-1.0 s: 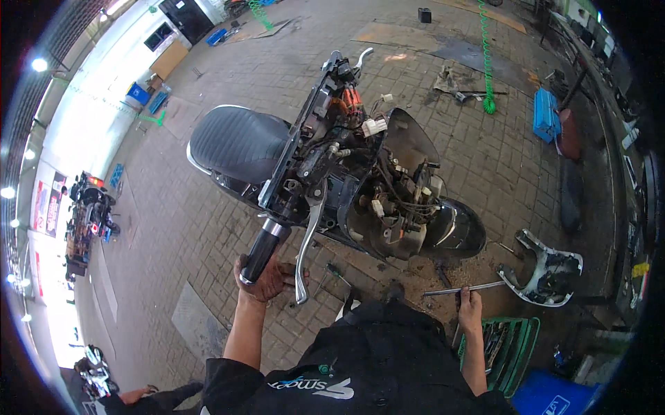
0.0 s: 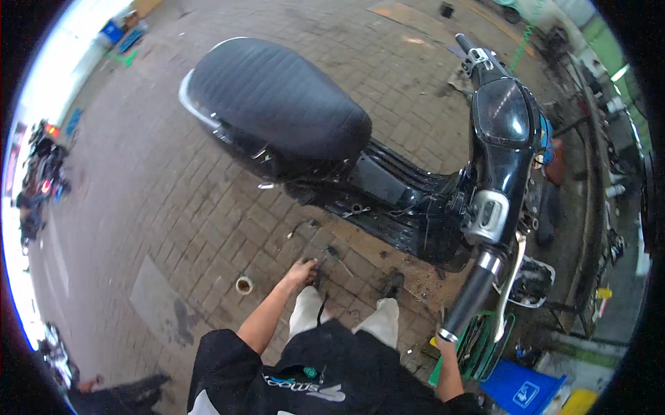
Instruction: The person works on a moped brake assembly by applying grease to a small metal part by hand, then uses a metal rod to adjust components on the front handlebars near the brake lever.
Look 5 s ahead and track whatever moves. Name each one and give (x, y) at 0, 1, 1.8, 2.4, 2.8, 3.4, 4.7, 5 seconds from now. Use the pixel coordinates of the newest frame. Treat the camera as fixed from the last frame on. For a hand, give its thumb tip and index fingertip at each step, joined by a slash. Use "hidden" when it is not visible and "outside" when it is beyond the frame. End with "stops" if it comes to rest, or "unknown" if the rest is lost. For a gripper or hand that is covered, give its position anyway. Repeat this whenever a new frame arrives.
metal rod wrench: (443, 317) hidden (464, 344) (463, 348) (459, 344) (457, 345) (459, 353) (461, 351)
small metal part: hidden hidden (456, 281) (460, 250) (463, 221) (465, 211) (467, 202) (468, 201)
left hand: (318, 259)/(315, 261) (377, 224)/(377, 221) (456, 289)/(460, 274) (451, 248)/(460, 239) (456, 225)/(462, 216) (459, 213)/(467, 204) (464, 211)/(467, 195) (465, 209)/(468, 194)
right hand: (439, 328)/(439, 329) outside (458, 347)/(460, 349) (456, 352)/(458, 354) (454, 350)/(455, 351) (452, 351)/(456, 351) (453, 358)/(453, 360) (455, 357)/(455, 358)

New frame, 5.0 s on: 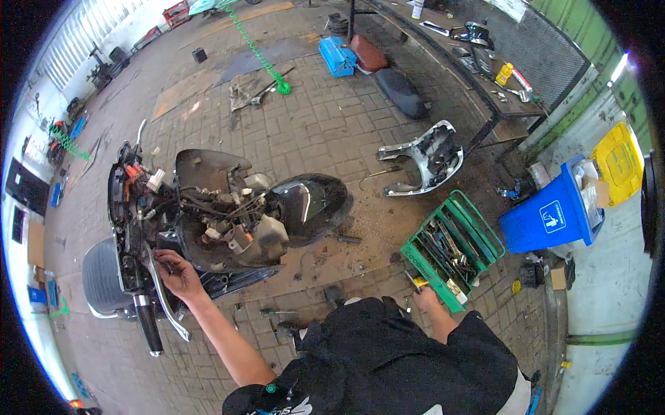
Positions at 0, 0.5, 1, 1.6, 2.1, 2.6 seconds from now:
metal rod wrench: (414, 283) (421, 289) (426, 304) (427, 305) (413, 316) (428, 303)
right hand: (413, 294)/(418, 292) (418, 298)/(423, 296) (422, 312)/(429, 310) (423, 316)/(427, 315) (409, 326)/(414, 327) (424, 313)/(429, 312)

